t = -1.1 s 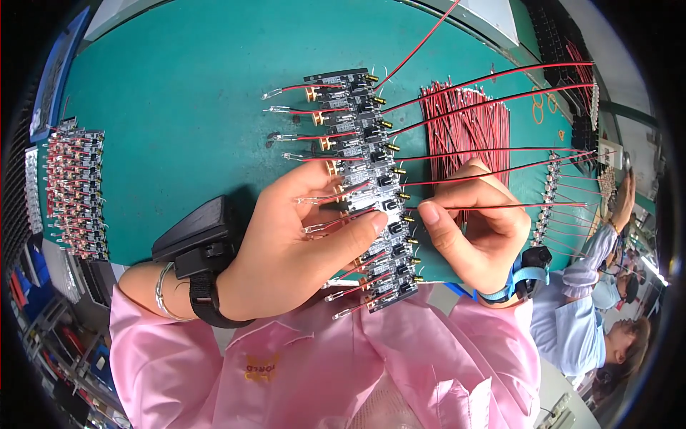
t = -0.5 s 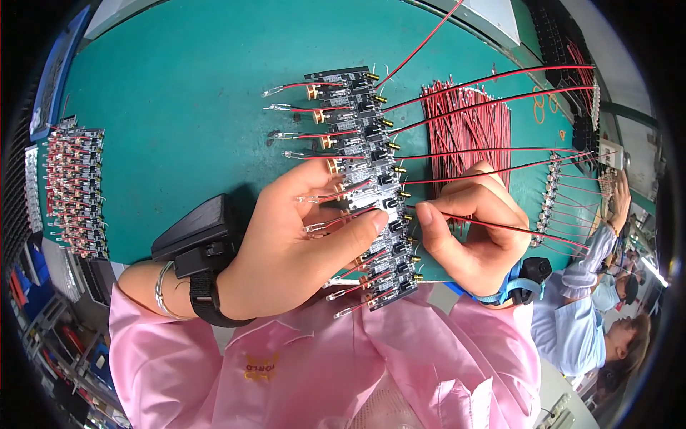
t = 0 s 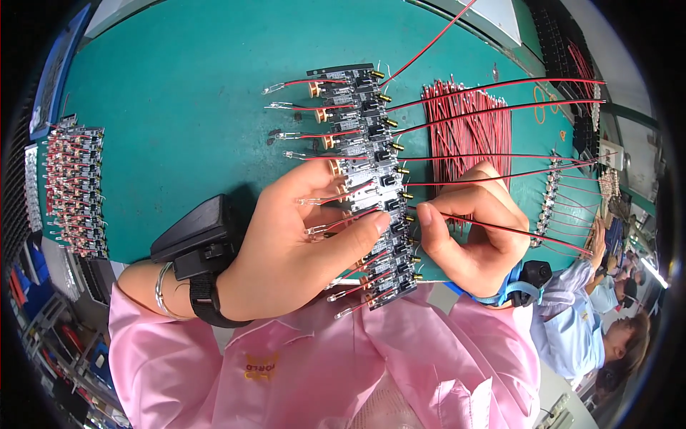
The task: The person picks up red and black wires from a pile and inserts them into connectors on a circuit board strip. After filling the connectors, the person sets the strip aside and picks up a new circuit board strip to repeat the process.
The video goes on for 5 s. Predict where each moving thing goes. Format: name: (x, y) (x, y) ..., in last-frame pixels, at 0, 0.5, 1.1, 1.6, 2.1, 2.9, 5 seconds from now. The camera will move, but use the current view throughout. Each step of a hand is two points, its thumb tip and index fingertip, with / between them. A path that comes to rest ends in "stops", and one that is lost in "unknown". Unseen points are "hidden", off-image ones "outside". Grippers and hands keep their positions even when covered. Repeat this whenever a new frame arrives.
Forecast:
red and black wire: (502, 227) (504, 224) (503, 260) (498, 268) (490, 167) (490, 163) (489, 155)
red and black wire: hidden hidden hidden hidden hidden (517, 169) (505, 210)
left hand: (384, 224)/(379, 177) (386, 228)/(382, 181) (387, 234)/(386, 184) (383, 235)/(381, 179) (381, 218)/(377, 181) (377, 214)/(373, 181) (378, 209)/(374, 169)
right hand: (424, 209)/(437, 210) (429, 212)/(437, 201) (428, 222)/(436, 206) (423, 226)/(434, 210) (492, 161)/(498, 158) (532, 141)/(537, 128) (426, 216)/(437, 206)

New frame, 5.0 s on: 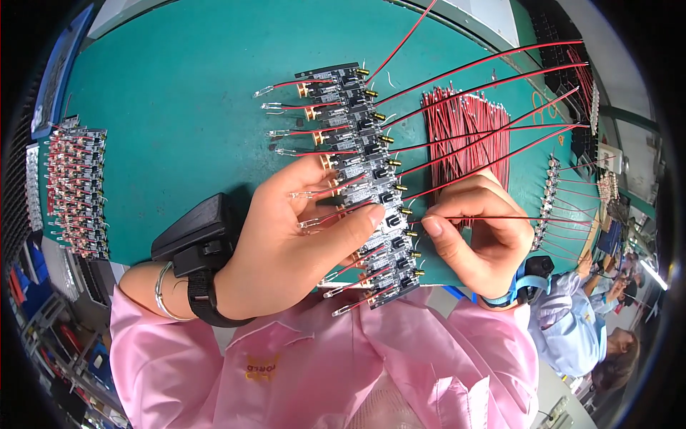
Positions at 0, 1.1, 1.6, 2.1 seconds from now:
red and black wire: (504, 218) (498, 252) (496, 184) (501, 179)
right hand: (427, 223)/(438, 213) (419, 228)/(431, 227) (496, 149)/(502, 144) (518, 154)/(522, 143)

